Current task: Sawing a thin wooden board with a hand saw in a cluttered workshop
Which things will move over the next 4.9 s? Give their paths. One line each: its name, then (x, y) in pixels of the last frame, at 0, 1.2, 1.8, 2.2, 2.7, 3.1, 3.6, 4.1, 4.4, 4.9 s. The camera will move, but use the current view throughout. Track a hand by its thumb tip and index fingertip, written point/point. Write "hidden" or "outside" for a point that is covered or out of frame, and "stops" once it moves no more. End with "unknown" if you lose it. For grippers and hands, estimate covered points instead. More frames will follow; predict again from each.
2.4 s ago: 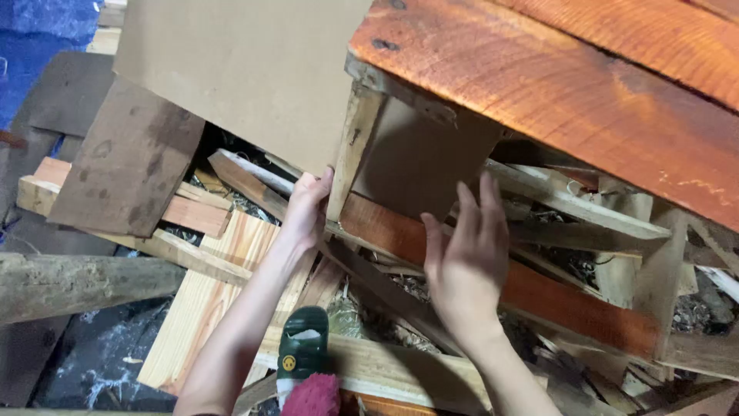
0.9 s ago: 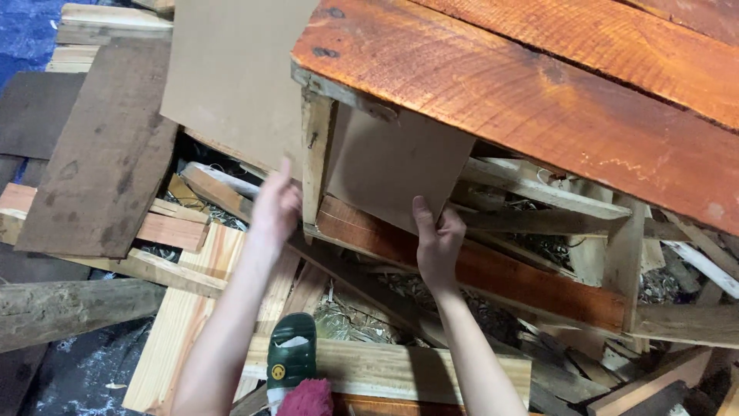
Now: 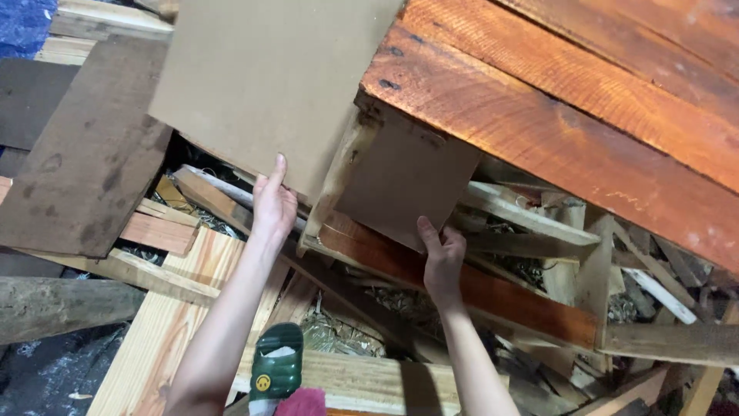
thin tan fibreboard sheet: (306, 104) (278, 95) (220, 103) (125, 145) (95, 22) (64, 94) outside outside (399, 384) (405, 373)
left hand: (277, 164)/(275, 162) (243, 138)/(245, 136) (165, 156)/(177, 156) (136, 190)/(130, 197) (29, 117)/(23, 103) outside unknown
right hand: (405, 214)/(417, 219) (411, 218)/(413, 210) (406, 227)/(405, 191) (404, 223)/(412, 206) (437, 295)/(442, 278) outside/(453, 414) outside outside outside outside

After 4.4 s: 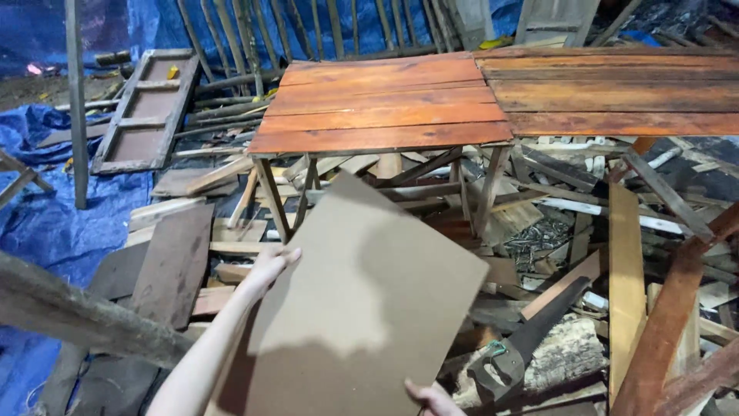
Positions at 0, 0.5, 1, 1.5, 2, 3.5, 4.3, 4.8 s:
thin tan fibreboard sheet: (352, 312) (368, 318) (383, 254) (371, 229) (367, 200) (370, 204) (361, 197) (362, 199)
left hand: (296, 253)/(291, 265) (292, 246)/(297, 253) (284, 303)/(296, 309) (291, 267)/(300, 273) (305, 258)/(309, 264) (305, 245)/(309, 260) (328, 229)/(307, 216) (318, 223)/(300, 211)
right hand: (410, 383)/(410, 381) (461, 360)/(454, 348) (461, 285)/(458, 272) (438, 263)/(455, 260) (442, 239)/(446, 240) (417, 254)/(428, 229) (425, 249)/(421, 233) (424, 252)/(418, 239)

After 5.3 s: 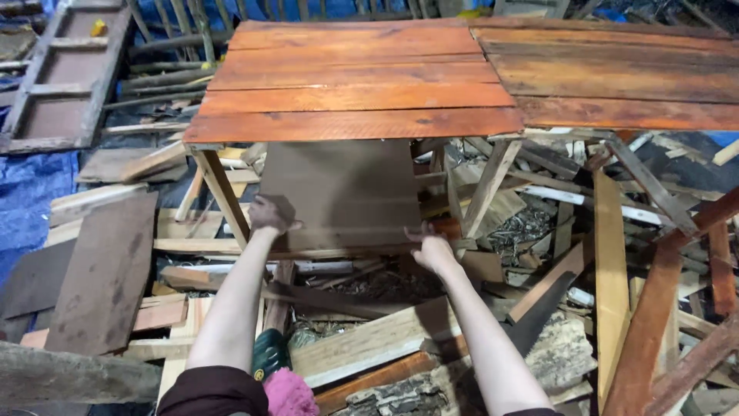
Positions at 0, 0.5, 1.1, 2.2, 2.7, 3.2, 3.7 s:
thin tan fibreboard sheet: (341, 187) (345, 186) (348, 184) (356, 192) (370, 201) (390, 280) (434, 282)
left hand: (303, 225)/(260, 195) (296, 235)/(270, 210) (300, 258)/(273, 204) (296, 270)/(285, 224) (302, 262)/(306, 266) (290, 242)/(297, 257) (365, 347)/(359, 326)
right hand: (409, 253)/(413, 232) (416, 246)/(415, 235) (405, 245)/(414, 234) (436, 261)/(462, 237) (384, 280)/(386, 283) (428, 380)/(427, 384) (574, 365)/(569, 365)

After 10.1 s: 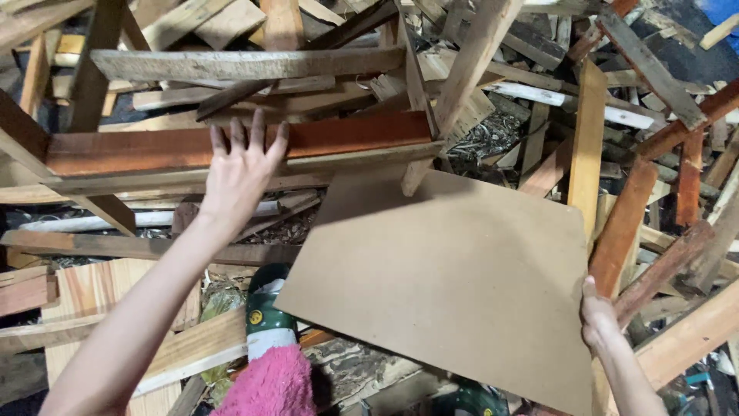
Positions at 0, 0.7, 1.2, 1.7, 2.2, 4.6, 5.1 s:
thin tan fibreboard sheet: (450, 283) (430, 241) (466, 251) (513, 264) (579, 281) outside outside
dark narrow wooden slat: (300, 60) (300, 60) (300, 60) (300, 60) (286, 100) outside outside
left hand: (266, 158)/(278, 119) (258, 157)/(285, 125) (256, 154)/(281, 122) (284, 211)/(285, 165) (335, 96)/(327, 106) (480, 395)/(476, 359) outside
right hand: (592, 280)/(581, 294) (549, 219)/(557, 230) unknown

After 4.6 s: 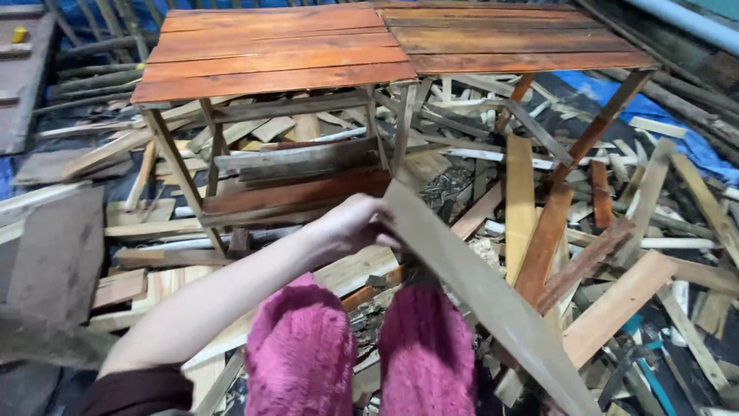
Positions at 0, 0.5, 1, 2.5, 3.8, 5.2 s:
thin tan fibreboard sheet: (491, 300) (410, 289) (364, 266) (357, 315) (364, 310) (338, 291)
left hand: (396, 216)/(400, 217) (207, 228)/(215, 232) (148, 243)/(156, 241) (206, 323)/(218, 346) (207, 310)/(215, 328) (195, 304)/(203, 314)

